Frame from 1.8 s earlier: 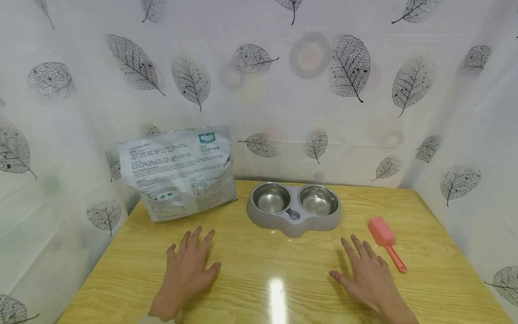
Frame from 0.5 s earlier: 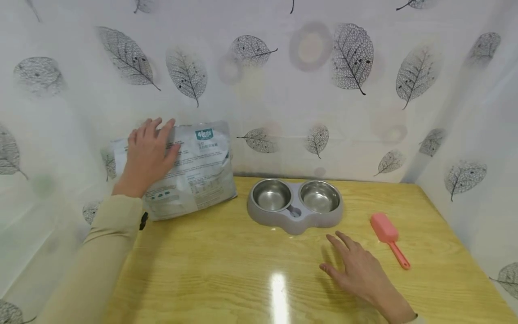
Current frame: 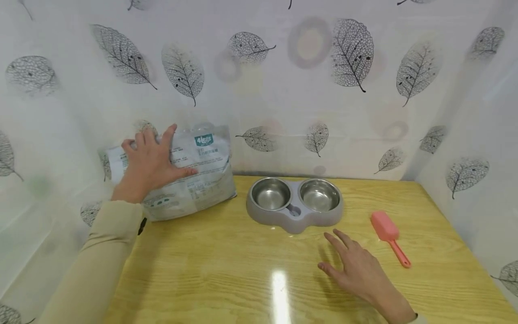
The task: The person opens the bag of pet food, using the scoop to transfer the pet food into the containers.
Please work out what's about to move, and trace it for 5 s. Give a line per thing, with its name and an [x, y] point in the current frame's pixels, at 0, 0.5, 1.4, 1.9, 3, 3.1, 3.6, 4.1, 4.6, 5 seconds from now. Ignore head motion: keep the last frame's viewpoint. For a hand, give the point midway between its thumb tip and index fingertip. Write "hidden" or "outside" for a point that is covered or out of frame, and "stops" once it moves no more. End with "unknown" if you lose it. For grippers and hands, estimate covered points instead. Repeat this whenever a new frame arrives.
teal and white pet food bag: [178, 174] [178, 183] [191, 208] [199, 208] [206, 205] [207, 205] [209, 214] stops
left hand: [186, 147] [193, 166] [208, 207] [219, 212] [204, 247] [209, 249] [235, 253] [236, 248] stops
right hand: [322, 250] [319, 249] [299, 241] [264, 219] [267, 222] [270, 223] [260, 238] [248, 238] stops

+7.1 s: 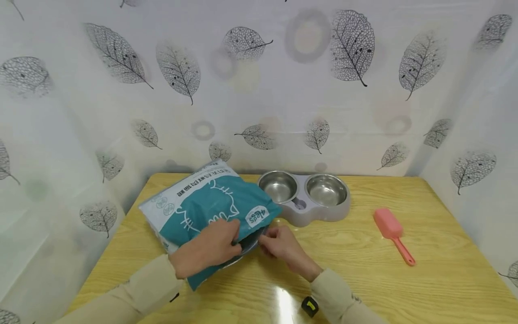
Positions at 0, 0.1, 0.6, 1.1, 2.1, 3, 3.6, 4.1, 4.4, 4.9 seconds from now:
pink plastic scoop: [392, 231] [392, 231] [392, 231] [392, 231] [392, 231] [392, 231] [393, 231] [388, 221] [344, 223] [280, 250]
left hand: [235, 244] [234, 243] [234, 242] [227, 224] [218, 191] [219, 192] unknown
right hand: [262, 246] [264, 249] [266, 234] [267, 238] [267, 231] [372, 230] [400, 248] [391, 233] [351, 234] [291, 260]

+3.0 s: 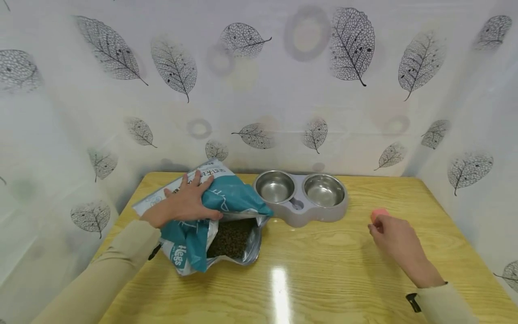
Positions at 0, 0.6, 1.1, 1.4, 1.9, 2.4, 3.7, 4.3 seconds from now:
pink plastic scoop: [388, 230] [391, 232] [386, 222] [343, 224] [278, 252] [256, 253] [256, 233] [289, 196]
right hand: [370, 231] [398, 249] [389, 234] [349, 235] [289, 262] [262, 261] [267, 241] [293, 204]

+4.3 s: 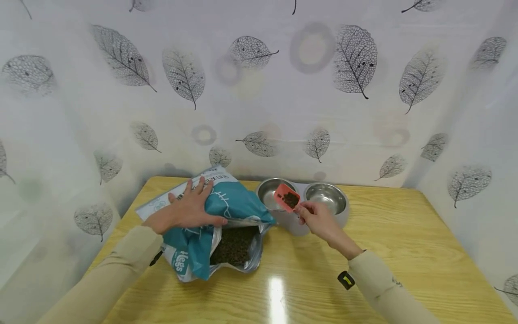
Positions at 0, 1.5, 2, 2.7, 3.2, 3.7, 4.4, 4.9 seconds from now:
pink plastic scoop: [292, 202] [290, 218] [266, 257] [256, 259] [255, 254] [257, 253] [270, 229] [293, 202]
right hand: [295, 211] [301, 226] [276, 263] [262, 265] [259, 261] [266, 261] [283, 239] [298, 212]

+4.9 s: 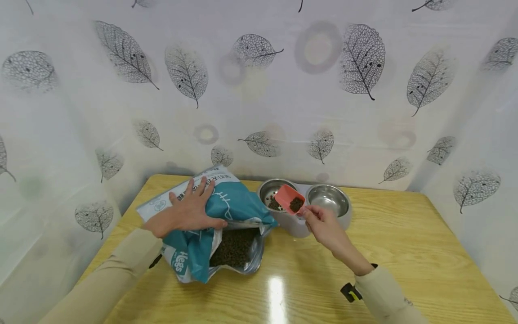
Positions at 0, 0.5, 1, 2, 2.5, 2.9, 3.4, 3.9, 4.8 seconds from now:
pink plastic scoop: [295, 204] [295, 198] [296, 196] [269, 249] [264, 258] [258, 260] [254, 260] [255, 257] [272, 229]
right hand: [300, 214] [299, 209] [299, 206] [282, 255] [273, 263] [263, 267] [261, 268] [266, 265] [283, 241]

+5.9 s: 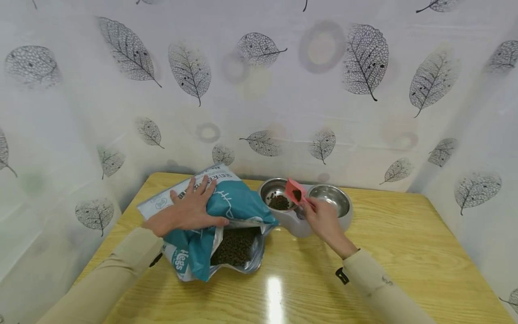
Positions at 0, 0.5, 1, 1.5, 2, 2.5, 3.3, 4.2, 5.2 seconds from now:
pink plastic scoop: [299, 196] [299, 191] [301, 198] [290, 242] [267, 256] [256, 256] [265, 239] [297, 197] [296, 194]
right hand: [302, 207] [302, 203] [306, 208] [303, 250] [275, 266] [261, 266] [277, 252] [300, 207] [301, 204]

